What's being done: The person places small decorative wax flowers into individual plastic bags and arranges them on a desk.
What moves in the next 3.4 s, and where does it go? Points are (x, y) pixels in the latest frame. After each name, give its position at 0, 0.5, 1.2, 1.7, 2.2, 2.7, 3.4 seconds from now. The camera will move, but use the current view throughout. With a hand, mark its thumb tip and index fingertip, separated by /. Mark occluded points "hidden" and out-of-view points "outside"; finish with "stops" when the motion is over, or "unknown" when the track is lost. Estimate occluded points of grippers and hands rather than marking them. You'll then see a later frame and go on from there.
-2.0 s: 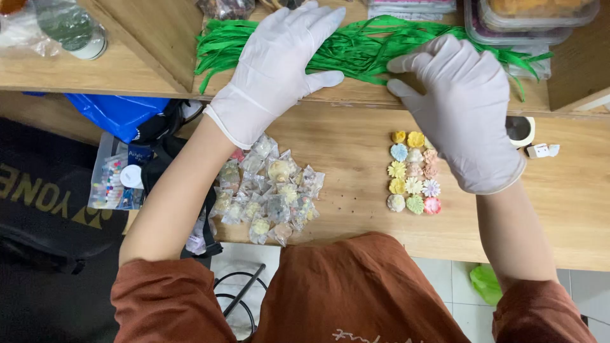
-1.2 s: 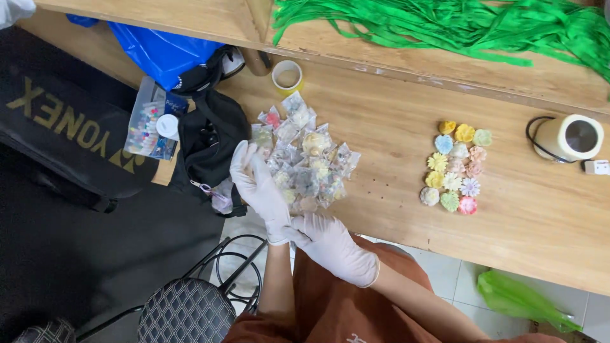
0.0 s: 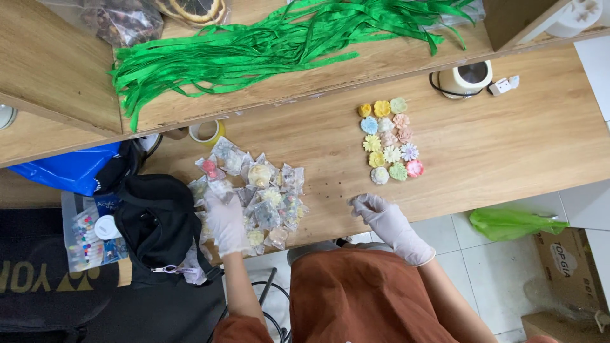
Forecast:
small printed plastic bag: (220, 188) (328, 186) (333, 174) (309, 165) (320, 174) (328, 166) (315, 182)
white wax flower: (220, 190) (327, 185) hidden hidden hidden (325, 166) (309, 175)
left hand: (233, 190)/(221, 186) (319, 182)/(326, 170) (330, 176)/(331, 169) (321, 175)/(319, 163) (319, 179)/(320, 171) (310, 155)/(331, 145) (297, 186)/(276, 141)
right hand: (357, 206)/(352, 203) (339, 198)/(342, 174) (357, 173)/(356, 148) (329, 171)/(330, 149) (351, 160)/(347, 145) (349, 199)/(330, 179) (337, 178)/(302, 167)

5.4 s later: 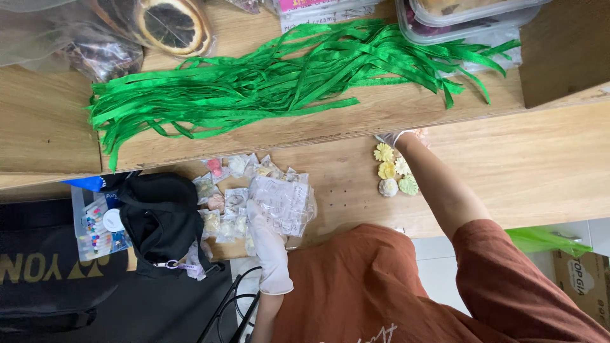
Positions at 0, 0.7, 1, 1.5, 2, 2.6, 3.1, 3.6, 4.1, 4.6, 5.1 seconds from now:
small printed plastic bag: (281, 204) (281, 204) (282, 205) (326, 207) (304, 221) (312, 217) (324, 214) (337, 206) (343, 204) (327, 225) (334, 253)
left hand: (253, 213)/(253, 198) (250, 207)/(260, 192) (252, 210)/(256, 196) (298, 196)/(307, 192) (282, 217)/(286, 207) (289, 209)/(296, 203) (305, 197)/(311, 196) (328, 178)/(324, 181) (299, 179)/(311, 196) (303, 216)/(347, 232) (325, 243)/(333, 236)
right hand: (367, 109)/(365, 97) (363, 110)/(368, 89) (375, 110)/(379, 89) (372, 169)/(370, 166) (373, 120)/(381, 104) (371, 116)/(377, 105) (363, 154)/(355, 151) (349, 178)/(354, 184) (368, 182)/(361, 185) (349, 239)/(350, 230) (364, 302)/(354, 292)

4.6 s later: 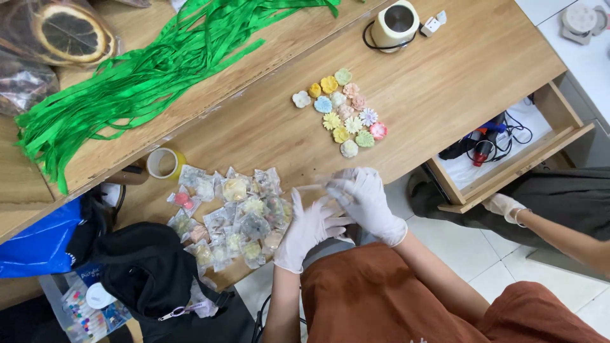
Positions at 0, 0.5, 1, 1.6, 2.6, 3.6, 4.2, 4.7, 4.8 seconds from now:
small printed plastic bag: (315, 188) (344, 229) (493, 295) (495, 259) (408, 146) (422, 58) (413, 72) stops
left hand: (291, 190)/(337, 194) (320, 207)/(325, 199) (415, 241)/(417, 237) (406, 216)/(398, 218) (355, 156)/(359, 151) (357, 191)/(351, 186) (300, 222)/(292, 222) (250, 224)/(238, 230) (258, 213)/(232, 218)
right hand: (337, 189)/(334, 178) (371, 237)/(358, 228) (429, 231)/(439, 228) (430, 199)/(417, 211) (392, 132)/(391, 125) (407, 64)/(413, 70) (440, 62)/(441, 62) (387, 116)/(388, 116) (375, 125)/(376, 124)

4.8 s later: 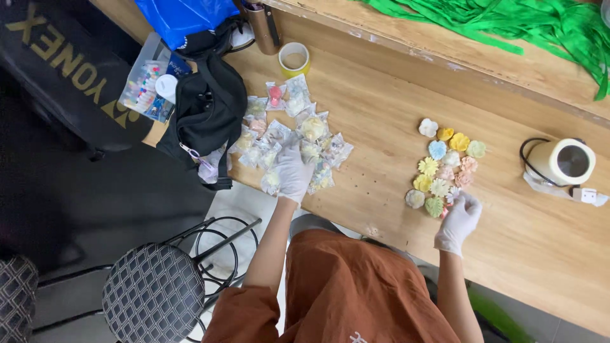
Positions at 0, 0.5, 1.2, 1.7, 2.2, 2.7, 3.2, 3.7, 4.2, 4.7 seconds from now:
small printed plastic bag: (310, 151) (313, 147) (401, 157) (420, 181) (407, 170) (422, 182) (407, 172) (406, 156) (424, 171) (489, 190)
cream wax daisy: (310, 151) (313, 147) (401, 157) (422, 181) (410, 171) (422, 180) (407, 170) (406, 158) (421, 178) (488, 195)
left hand: (312, 156)/(294, 138) (318, 158)/(308, 137) (388, 156)/(383, 143) (403, 178)/(408, 171) (385, 183)/(392, 170) (402, 186)/(415, 176) (369, 143)/(396, 144) (410, 175)/(407, 150) (417, 185)/(413, 161) (422, 156)/(478, 174)
right hand: (462, 195)/(462, 195) (432, 204)/(431, 203) (419, 177)/(419, 157) (423, 193)/(434, 188) (435, 182)/(424, 154) (432, 191)/(435, 178) (436, 195)/(437, 194) (424, 171)/(437, 146) (463, 177)/(472, 171) (484, 206)/(482, 187)

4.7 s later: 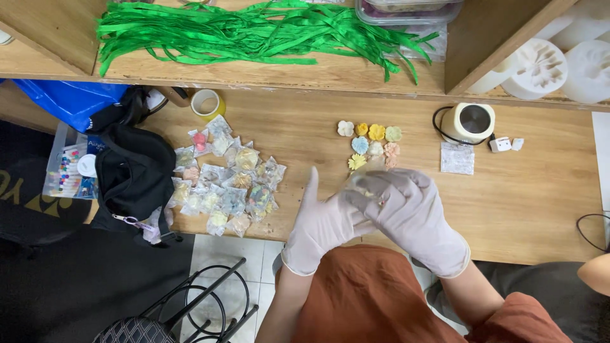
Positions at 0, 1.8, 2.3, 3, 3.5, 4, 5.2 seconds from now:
small printed plastic bag: (363, 186) (288, 192) (257, 209) (257, 205) (259, 203) (295, 193) (371, 186)
cream wax daisy: (360, 191) (320, 188) (340, 150) (344, 147) stops
left hand: (309, 171)/(360, 172) (271, 201)/(265, 177) (239, 210)/(234, 194) (238, 203)/(237, 188) (240, 205)/(236, 188) (280, 173)/(277, 158) (344, 165)/(346, 171)
right hand: (365, 200)/(352, 186) (327, 193)/(316, 188) (332, 176)/(332, 165) (346, 168)/(342, 166) (343, 160)/(339, 156) (299, 169)/(296, 168) (390, 167)/(382, 178)

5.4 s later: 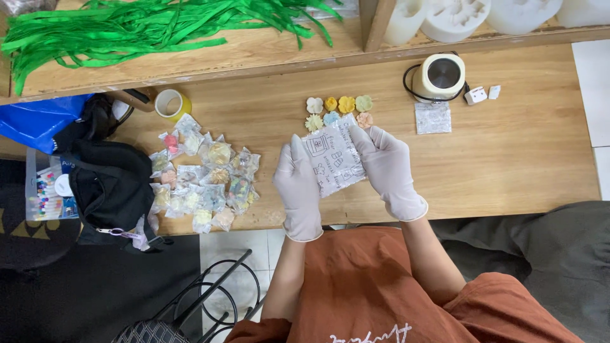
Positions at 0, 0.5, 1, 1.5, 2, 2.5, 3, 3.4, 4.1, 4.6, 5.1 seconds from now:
small printed plastic bag: (335, 157) (389, 195) (422, 145) (430, 119) (435, 116) stops
printed plastic bag with pale wax flower: (202, 220) (202, 220) (202, 220) (202, 220) (202, 220) (202, 220) (202, 220) (202, 220) (192, 226) (207, 205) (258, 179)
left hand: (297, 142)/(308, 156) (377, 162)/(376, 163) (381, 165)/(373, 158) (330, 194)/(325, 191) (320, 202)/(316, 201) (326, 199)/(320, 195) (295, 206)/(290, 205) (255, 212)/(249, 212) (216, 211)/(203, 215) (207, 202)/(219, 196) (257, 177)/(261, 175)
right hand: (355, 132)/(356, 150) (394, 166)/(393, 172) (433, 131)/(429, 143) (439, 111)/(443, 118) (450, 110)/(466, 108) (422, 135)/(428, 118) (422, 136)/(429, 120) (390, 149)/(393, 137) (326, 156)/(326, 142) (252, 192)/(249, 183) (286, 163)/(282, 157)

